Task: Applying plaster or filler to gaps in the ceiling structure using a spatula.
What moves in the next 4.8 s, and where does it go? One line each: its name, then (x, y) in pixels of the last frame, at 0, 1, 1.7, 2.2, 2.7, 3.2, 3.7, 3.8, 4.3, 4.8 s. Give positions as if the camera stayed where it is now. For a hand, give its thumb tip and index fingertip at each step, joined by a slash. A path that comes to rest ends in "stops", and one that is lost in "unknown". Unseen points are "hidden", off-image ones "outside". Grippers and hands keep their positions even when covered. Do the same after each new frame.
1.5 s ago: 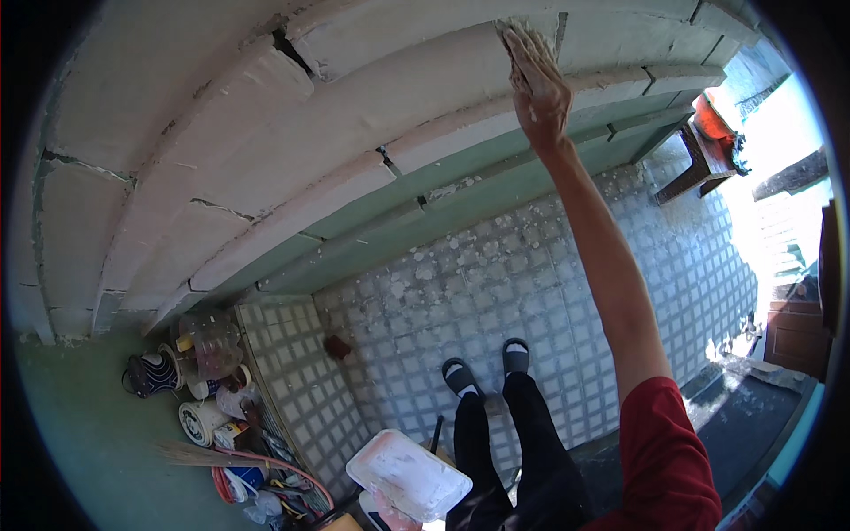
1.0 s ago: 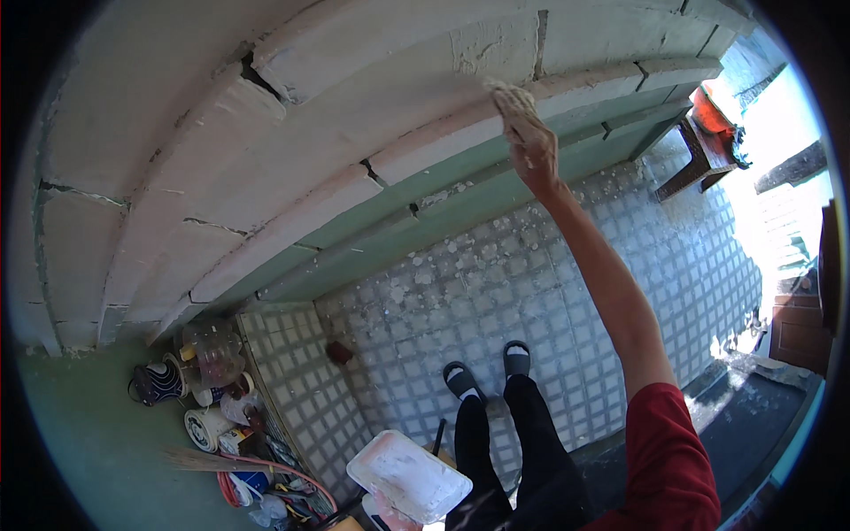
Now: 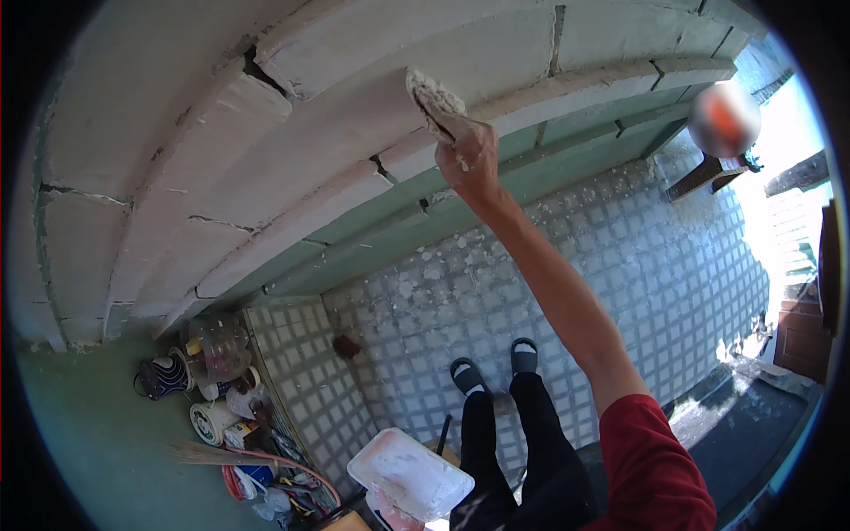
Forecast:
plaster-covered spatula: (437, 104) (533, 55) (429, 79) (313, 165) (282, 183) (305, 170) (298, 192) (327, 197) (401, 107) (497, 86)
white plastic plaster tray: (410, 474) (415, 478) (420, 483) (379, 471) (361, 475) stops
left hand: (373, 485)/(385, 468) (385, 486)/(383, 469) (384, 504)/(382, 487) (347, 486)/(355, 470) (343, 489)/(336, 471) (329, 487)/(330, 469) (329, 483)/(340, 468) (330, 484)/(333, 467) (339, 495)/(331, 473) (334, 483)/(337, 465)
right hand: (451, 138)/(438, 110) (518, 77)/(517, 50) (417, 118)/(424, 99) (332, 191)/(311, 157) (304, 209)/(286, 183) (314, 197)/(302, 171) (325, 205)/(305, 183) (339, 213)/(324, 188) (404, 134)/(403, 111) (487, 106)/(502, 103)

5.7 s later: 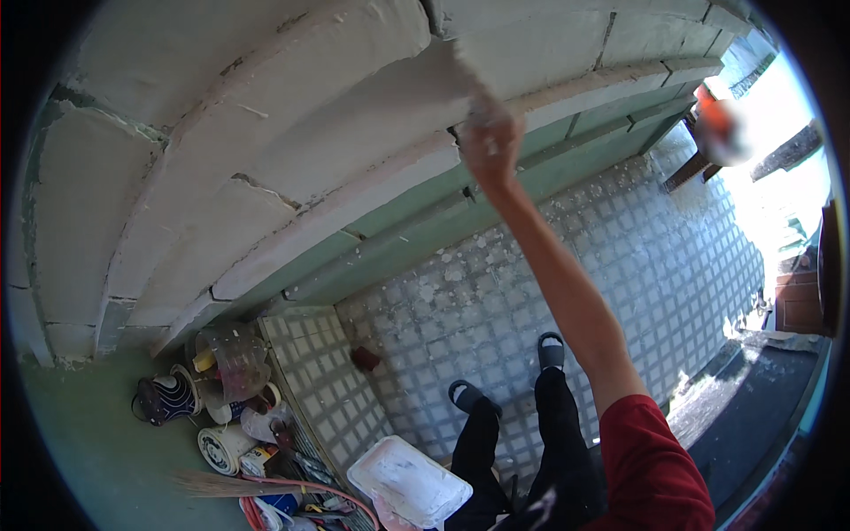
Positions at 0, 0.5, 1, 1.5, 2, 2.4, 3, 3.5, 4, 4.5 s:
plaster-covered spatula: (475, 88) (559, 73) (453, 103) (481, 101) (507, 73) (464, 95) (469, 77) (447, 93) (527, 82) (422, 115)
white plastic plaster tray: (409, 482) (412, 483) (409, 481) (407, 484) (411, 486) (410, 488) (419, 487) stops
left hand: (389, 503)/(374, 482) (387, 510)/(375, 487) (380, 503)/(376, 482) (377, 504)/(376, 482) (392, 506)/(374, 490) (383, 511)/(373, 492) (394, 514)/(385, 497) (386, 513)/(388, 495) (390, 511)/(398, 492) (395, 516)/(386, 500)
right hand: (471, 121)/(473, 106) (550, 90)/(565, 98) (460, 126)/(459, 115) (490, 119)/(484, 105) (496, 97)/(505, 90) (460, 130)/(453, 91) (466, 108)/(437, 76) (452, 120)/(423, 97) (518, 105)/(523, 82) (438, 147)/(416, 106)

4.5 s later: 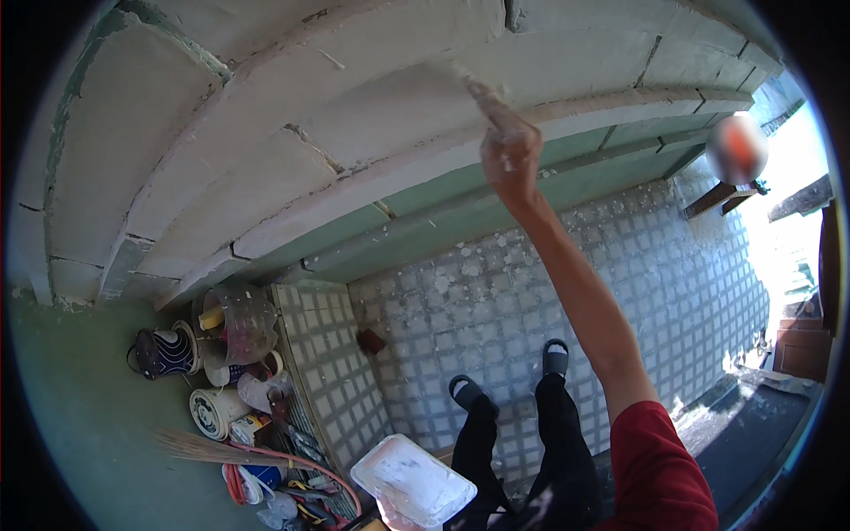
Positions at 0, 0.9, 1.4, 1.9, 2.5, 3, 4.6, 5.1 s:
plaster-covered spatula: (485, 98) (427, 103) (451, 97) (399, 106) (478, 119) (445, 126) (473, 106) (497, 111)
white plastic plaster tray: (413, 481) (411, 483) (396, 477) (383, 473) (380, 474) (377, 476) hidden hidden
left hand: (382, 502)/(376, 484) (381, 495)/(381, 479) (363, 488)/(370, 470) (348, 481)/(360, 464) unknown
right hand: (495, 130)/(481, 89) (437, 144)/(416, 102) (455, 138)/(457, 111) (408, 143)/(378, 116) (467, 142)/(455, 120) (447, 150)/(451, 129) (462, 138)/(454, 95) (485, 133)/(483, 111)

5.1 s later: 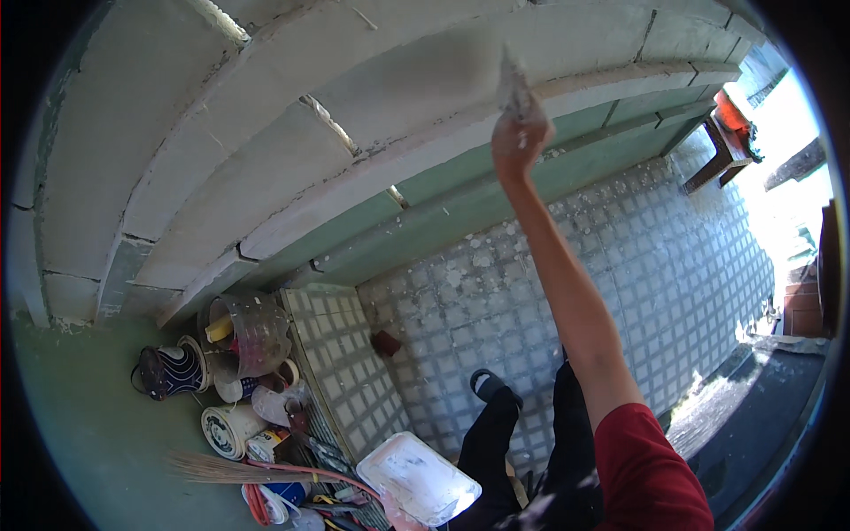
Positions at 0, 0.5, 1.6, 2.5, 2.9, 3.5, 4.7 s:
plaster-covered spatula: (514, 88) (424, 163) (591, 62) (597, 160) (704, 333) outside (342, 515)
white plastic plaster tray: hidden (412, 475) (456, 477) (477, 474) (481, 460) (336, 512) (309, 502)
right hand: (504, 110)/(501, 88) (450, 183)/(424, 151) (596, 88)/(594, 68) (599, 178)/(592, 152) (743, 342)/(728, 303) outside outside/(349, 500)

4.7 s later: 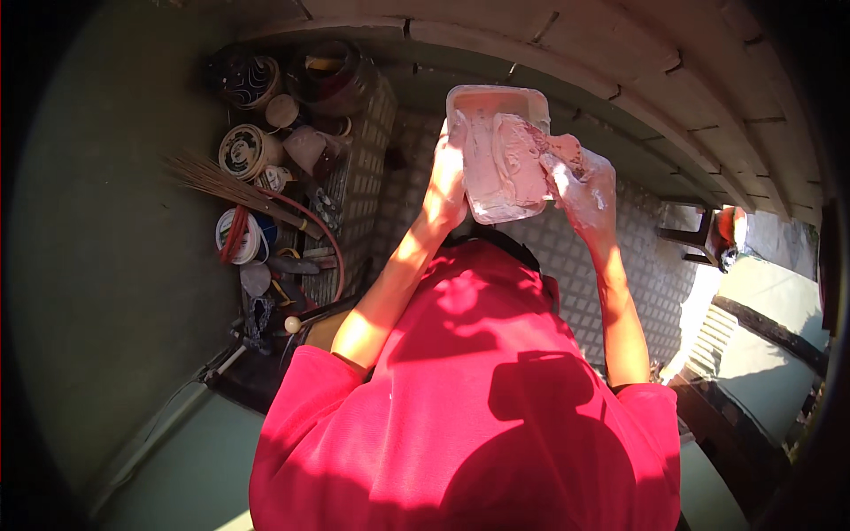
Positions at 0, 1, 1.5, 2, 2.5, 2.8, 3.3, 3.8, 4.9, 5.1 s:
plaster-covered spatula: (529, 159) (586, 162) (599, 160) (604, 150) (586, 153) (588, 155) (580, 158) (582, 170) (576, 171) (585, 167)
white plastic plaster tray: (497, 153) (554, 143) (550, 138) (562, 133) (564, 138) (566, 142) (575, 149) (580, 154) (580, 163) (573, 160)
left hand: (455, 121)/(482, 112) (525, 113)/(541, 102) (513, 108)/(528, 103) (529, 104)/(541, 94) (526, 103)/(549, 99) (526, 107)/(551, 103) (541, 115)/(559, 113) (553, 123)/(558, 114) (557, 124)/(568, 127) (549, 122)/(560, 128)
right hand: (552, 166)/(544, 151) (599, 168)/(594, 158) (609, 176)/(603, 168) (620, 159)/(616, 145) (603, 169)/(601, 154) (606, 169)/(599, 154) (598, 170)/(590, 169) (604, 179)/(595, 155) (584, 168)/(577, 161) (597, 165)/(589, 157)

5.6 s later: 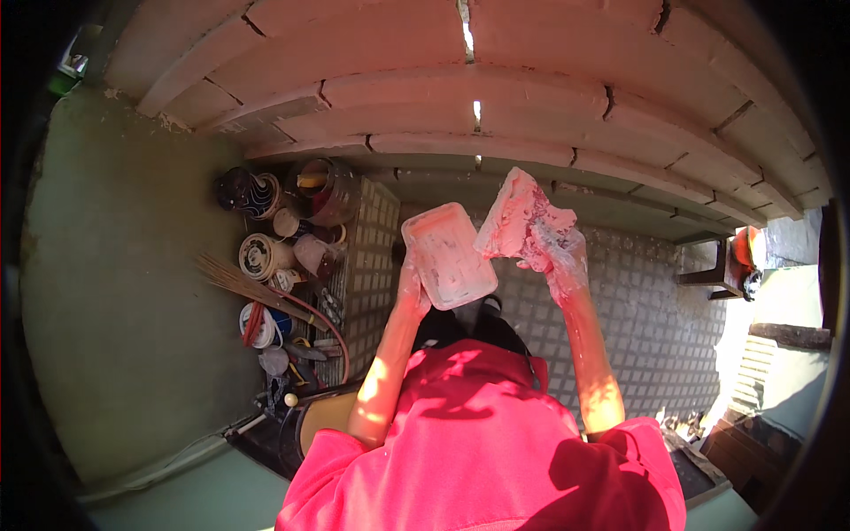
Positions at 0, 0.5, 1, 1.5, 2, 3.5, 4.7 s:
plaster-covered spatula: (523, 220) (478, 165) (477, 133) (443, 122) (395, 121) (465, 145) (449, 137)
white plastic plaster tray: (449, 256) (391, 271) (357, 294) (361, 324) (356, 328) (353, 312) (349, 315)
left hand: (412, 242)/(434, 233) (355, 264)/(375, 256) (331, 284)/(348, 282) (330, 313)/(344, 313) (323, 319)/(342, 315) (327, 299)/(341, 302) (322, 303)/(336, 301)
right hand: (537, 229)/(529, 219) (481, 172)/(483, 160) (475, 143)/(481, 134) (431, 128)/(438, 122) (390, 134)/(398, 117) (460, 149)/(464, 142) (438, 146)/(451, 130)

